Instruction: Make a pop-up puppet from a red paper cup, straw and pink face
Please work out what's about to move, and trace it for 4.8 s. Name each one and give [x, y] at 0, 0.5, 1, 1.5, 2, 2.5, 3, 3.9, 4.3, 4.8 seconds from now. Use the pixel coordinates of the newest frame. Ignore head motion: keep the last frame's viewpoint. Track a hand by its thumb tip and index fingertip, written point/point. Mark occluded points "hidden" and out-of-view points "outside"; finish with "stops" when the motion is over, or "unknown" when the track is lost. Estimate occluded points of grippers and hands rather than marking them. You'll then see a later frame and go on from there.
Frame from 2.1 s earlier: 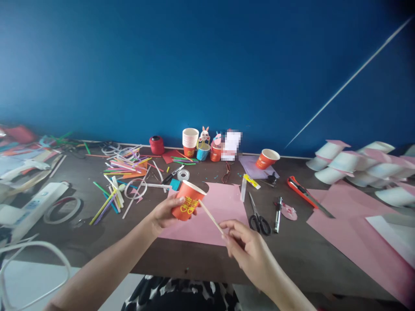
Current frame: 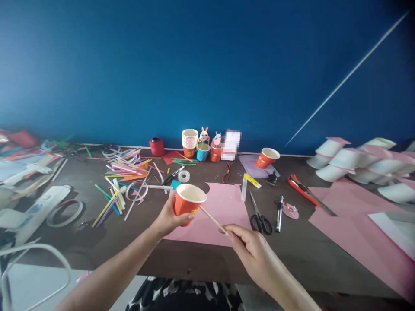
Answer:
red paper cup: [189, 202] [191, 220] [193, 199] [193, 197] [203, 208] [204, 211] [204, 212] [205, 219] [198, 209] [197, 213]
wooden stick: [217, 224] [228, 227] [214, 222] [216, 221] [218, 225] [216, 223] [216, 228] [210, 217] [204, 213] [207, 219]
left hand: [192, 215]/[188, 193] [187, 245]/[193, 202] [197, 208]/[193, 193] [200, 207]/[192, 190] [204, 218]/[195, 192] [206, 222]/[196, 198] [206, 225]/[196, 199] [203, 226]/[200, 203] [197, 231]/[186, 184] [197, 240]/[202, 201]
right hand: [228, 231]/[220, 234] [253, 251]/[236, 230] [231, 240]/[220, 229] [229, 236]/[219, 226] [227, 236]/[217, 226] [226, 235]/[217, 231] [221, 232]/[214, 233] [213, 225]/[213, 231] [217, 227]/[208, 217] [223, 228]/[212, 227]

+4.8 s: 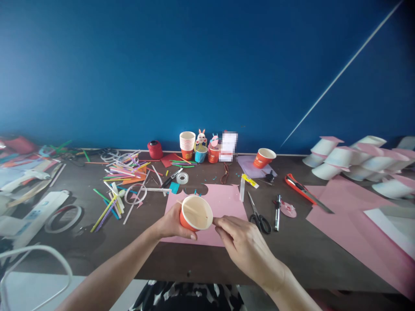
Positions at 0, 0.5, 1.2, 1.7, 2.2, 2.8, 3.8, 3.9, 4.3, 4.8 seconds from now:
red paper cup: [195, 214] [197, 217] [200, 209] [183, 189] [180, 186] [168, 196] [205, 180] stops
wooden stick: [205, 219] [208, 224] [200, 204] [195, 216] [281, 202] [267, 200] stops
translucent white folded straw: [242, 189] [242, 189] [242, 189] [242, 189] [242, 189] [242, 189] [239, 174] [235, 174] [208, 197] [200, 213]
left hand: [196, 242]/[201, 202] [198, 245]/[203, 209] [203, 235]/[197, 191] [193, 197]/[181, 180] [177, 189]/[184, 178] [172, 207]/[170, 188] [200, 192]/[194, 166] [198, 189]/[192, 167] [206, 188]/[208, 190] [199, 196]/[199, 204]
right hand: [221, 228]/[211, 228] [220, 230]/[215, 229] [214, 218]/[212, 224] [203, 234]/[197, 240] [287, 220]/[289, 224] [226, 207]/[222, 206] [239, 185]/[239, 187] [235, 186]/[235, 189] [207, 207]/[210, 211] [200, 219]/[200, 224]

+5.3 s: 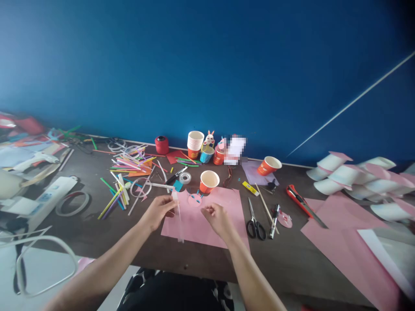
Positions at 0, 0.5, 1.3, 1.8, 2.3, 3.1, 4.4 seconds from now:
translucent white folded straw: [178, 218] [176, 221] [180, 214] [187, 232] [193, 235] [195, 231] [199, 214]
pink paper face with blue ears: [195, 200] [197, 202] [194, 200] [196, 204] [199, 204] [202, 202] [209, 213]
left hand: [179, 201]/[180, 206] [182, 206]/[185, 206] [184, 204]/[186, 203] [196, 213]/[198, 211] [201, 215]/[201, 212] [201, 208]/[201, 210] [202, 216]/[206, 211]
right hand: [203, 209]/[203, 212] [202, 201]/[201, 203] [198, 203]/[197, 205] [203, 200]/[207, 197] [206, 200]/[207, 195] [202, 204]/[202, 209] [206, 214]/[206, 214]

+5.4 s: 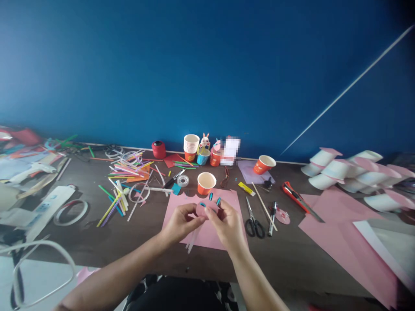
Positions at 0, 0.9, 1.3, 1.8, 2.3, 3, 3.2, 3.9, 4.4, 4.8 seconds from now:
translucent white folded straw: [193, 236] [195, 239] [196, 242] [194, 234] [191, 228] [187, 227] [189, 227] [188, 241] stops
yellow glue tube: [246, 188] [246, 188] [246, 188] [246, 188] [246, 188] [246, 188] [243, 185] [200, 203] [198, 203] [195, 208]
left hand: [207, 218]/[208, 215] [207, 217]/[207, 210] [205, 212]/[206, 212] [204, 209]/[203, 210] [198, 211]/[196, 209] [194, 209]/[193, 204] [195, 211]/[195, 207] [199, 215]/[199, 212] [195, 219]/[195, 215] [195, 219]/[196, 216]
right hand: [207, 209]/[206, 208] [206, 203]/[214, 211] [205, 203]/[211, 211] [204, 209]/[205, 210] [211, 209]/[216, 216] [232, 200]/[231, 197] [243, 190]/[245, 184] [200, 206]/[198, 202] [198, 208]/[197, 204] [198, 210]/[196, 206]

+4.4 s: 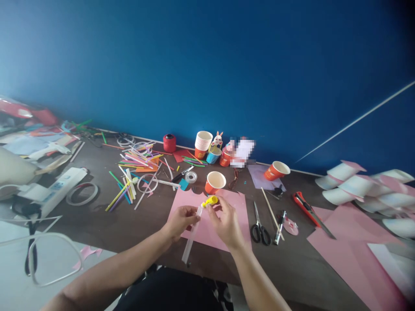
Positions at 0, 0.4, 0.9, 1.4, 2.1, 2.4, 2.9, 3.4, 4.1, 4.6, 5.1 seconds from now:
translucent white folded straw: [191, 237] [191, 239] [185, 229] [189, 221] [194, 210] [196, 205] [193, 206] [192, 207] [192, 207] [193, 208] [184, 220]
pink paper face with blue ears: [211, 203] [211, 203] [211, 203] [211, 203] [207, 210] [205, 208] [205, 210] [204, 212] [205, 212] [208, 213] [207, 210]
yellow glue tube: [210, 201] [207, 205] [224, 202] [221, 203] [217, 205] [230, 207] [217, 209] [216, 208] [217, 208] [226, 209] [225, 205]
left hand: [203, 216]/[202, 213] [203, 216]/[203, 213] [196, 212]/[198, 202] [198, 219]/[202, 206] [207, 213]/[208, 213] [206, 209]/[205, 208] [206, 212]/[211, 213] [207, 216]/[210, 214] [208, 218]/[209, 216] [209, 218]/[209, 210] [188, 214]/[190, 212]
right hand: [208, 206]/[206, 202] [207, 208]/[205, 204] [221, 203]/[222, 202] [216, 204]/[217, 207] [209, 204]/[211, 212] [223, 202]/[218, 206] [208, 209]/[210, 209] [208, 209]/[209, 211] [209, 209]/[210, 210] [218, 208]/[215, 203] [223, 206]/[222, 197]

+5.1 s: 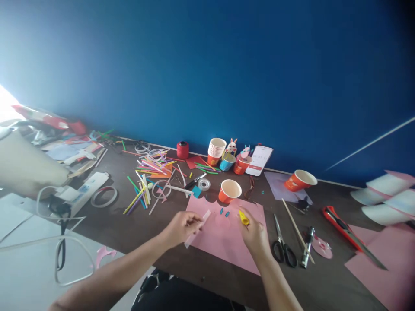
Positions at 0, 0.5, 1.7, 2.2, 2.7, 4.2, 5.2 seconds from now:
yellow glue tube: [243, 218] [295, 219] [291, 214] stops
black scissors: [281, 244] [281, 244] hidden [197, 229] [185, 219] [183, 221] [220, 238]
thin roll of white tape: [161, 188] [162, 189] [163, 186] [166, 189] [170, 195] [171, 198] [161, 192]
left hand: [201, 223]/[203, 221] [164, 198]/[165, 195] [166, 190]/[164, 194] [165, 194]/[166, 197] [169, 200]/[170, 202] [170, 207]/[170, 209] [205, 210]/[201, 214]
right hand: [240, 218]/[238, 207] [287, 217]/[296, 210] unknown

